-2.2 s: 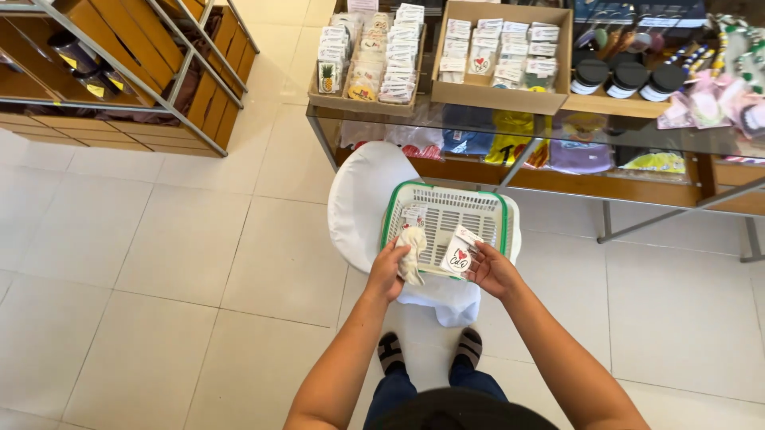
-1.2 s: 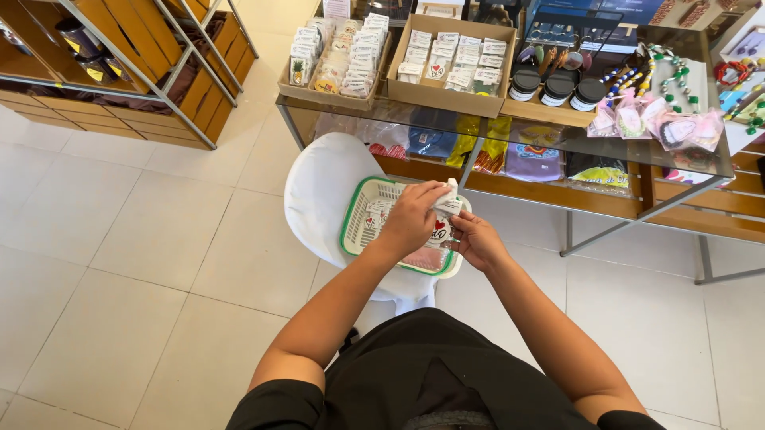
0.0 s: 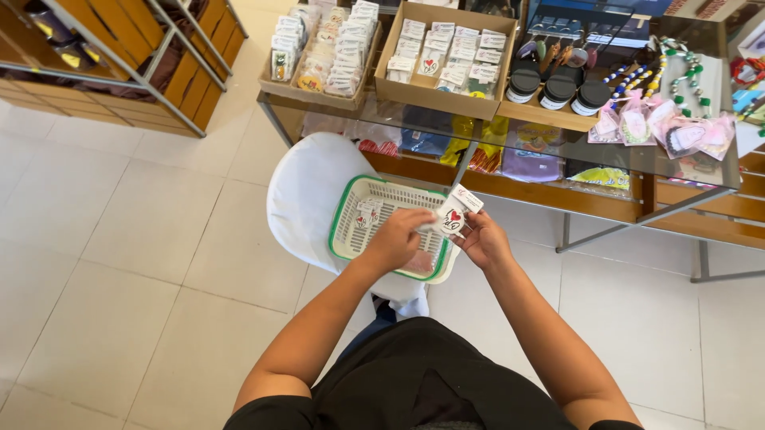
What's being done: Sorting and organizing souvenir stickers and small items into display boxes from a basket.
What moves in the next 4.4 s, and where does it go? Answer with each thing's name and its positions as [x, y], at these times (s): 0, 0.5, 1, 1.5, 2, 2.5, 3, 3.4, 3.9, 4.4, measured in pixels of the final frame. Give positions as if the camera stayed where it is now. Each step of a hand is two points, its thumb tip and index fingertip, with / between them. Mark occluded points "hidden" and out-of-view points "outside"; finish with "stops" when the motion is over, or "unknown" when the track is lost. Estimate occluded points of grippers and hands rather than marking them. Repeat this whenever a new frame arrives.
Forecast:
white wiping cloth: [430, 223] [439, 160] [420, 118] [414, 143] [425, 138] [415, 104] [409, 70] [427, 77] [429, 101] [431, 97]
heart logo sticker packet: [457, 213] [462, 151] [429, 165] [424, 152] [446, 136] [444, 114] [433, 78] stops
left hand: [410, 233]/[435, 222] [428, 176]/[447, 151] [405, 141]/[427, 123] [400, 155]/[423, 141] [414, 152]/[431, 134] [414, 89]/[419, 88] [410, 47]/[412, 48] [426, 65]/[428, 68] [431, 86]/[430, 89] [431, 83]/[433, 84]
right hand: [472, 213]/[473, 208] [482, 134]/[461, 142] [452, 131]/[418, 132] [448, 127]/[419, 123] [462, 113]/[442, 112] [455, 94]/[456, 93] [449, 61]/[455, 64] [443, 68]/[446, 68] [448, 62]/[448, 60] [454, 63]/[451, 59]

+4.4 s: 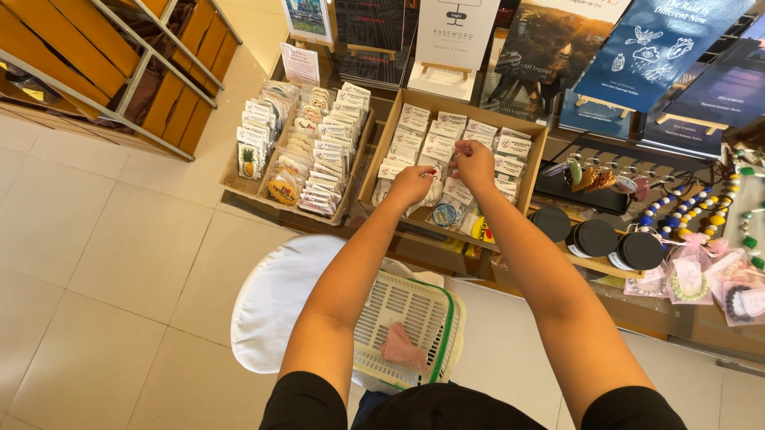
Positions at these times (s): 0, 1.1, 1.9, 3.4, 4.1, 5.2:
white wiping cloth: [430, 192] [387, 262] [366, 354] [333, 307] [332, 311] [316, 416]
heart logo sticker packet: [355, 286] [355, 286] [355, 286] [355, 286] [358, 282] outside
left hand: [431, 178]/[433, 172] [384, 268]/[380, 244] [351, 350]/[350, 328] [328, 298]/[332, 295] [326, 301]/[331, 297] [317, 423]/[320, 406]
right hand: [460, 154]/[456, 146] [407, 262]/[404, 250] [364, 349]/[372, 333] [360, 298]/[365, 293] [363, 282]/[370, 282] [352, 403]/[355, 386]

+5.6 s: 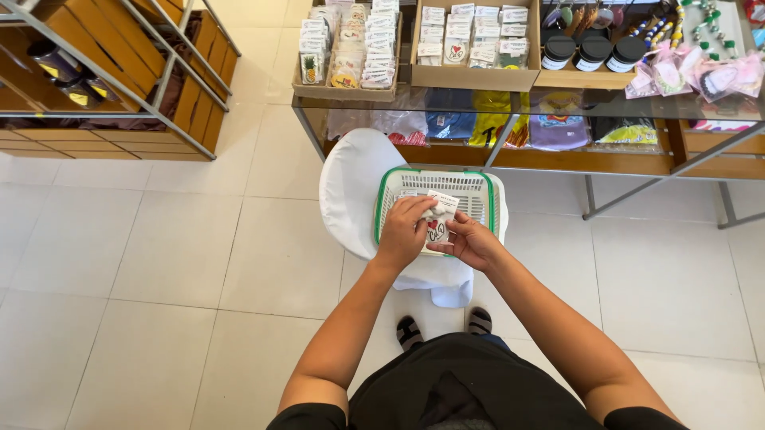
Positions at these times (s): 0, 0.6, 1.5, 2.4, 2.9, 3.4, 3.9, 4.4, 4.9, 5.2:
white wiping cloth: [432, 211] [493, 197] [449, 203] [511, 183] [545, 196] [556, 206] [532, 185] [470, 130] [485, 100] [464, 72]
heart logo sticker packet: [440, 222] [502, 220] [501, 205] [524, 208] [569, 201] [603, 195] [563, 157] [507, 118] [486, 77] [487, 44]
left hand: [422, 217]/[439, 202] [484, 212]/[501, 195] [440, 212]/[454, 195] [491, 193]/[508, 170] [528, 202]/[553, 185] [539, 218]/[559, 198] [520, 200]/[535, 178] [464, 141]/[470, 120] [476, 112]/[490, 94] [459, 81]/[468, 64]
right hand: [449, 222]/[445, 209] [493, 210]/[489, 201] [498, 205]/[492, 193] [527, 180]/[490, 193] [557, 176]/[521, 187] [588, 171]/[547, 181] [548, 159]/[524, 159] [503, 137]/[502, 137] [485, 106]/[485, 107] [482, 76]/[485, 76]

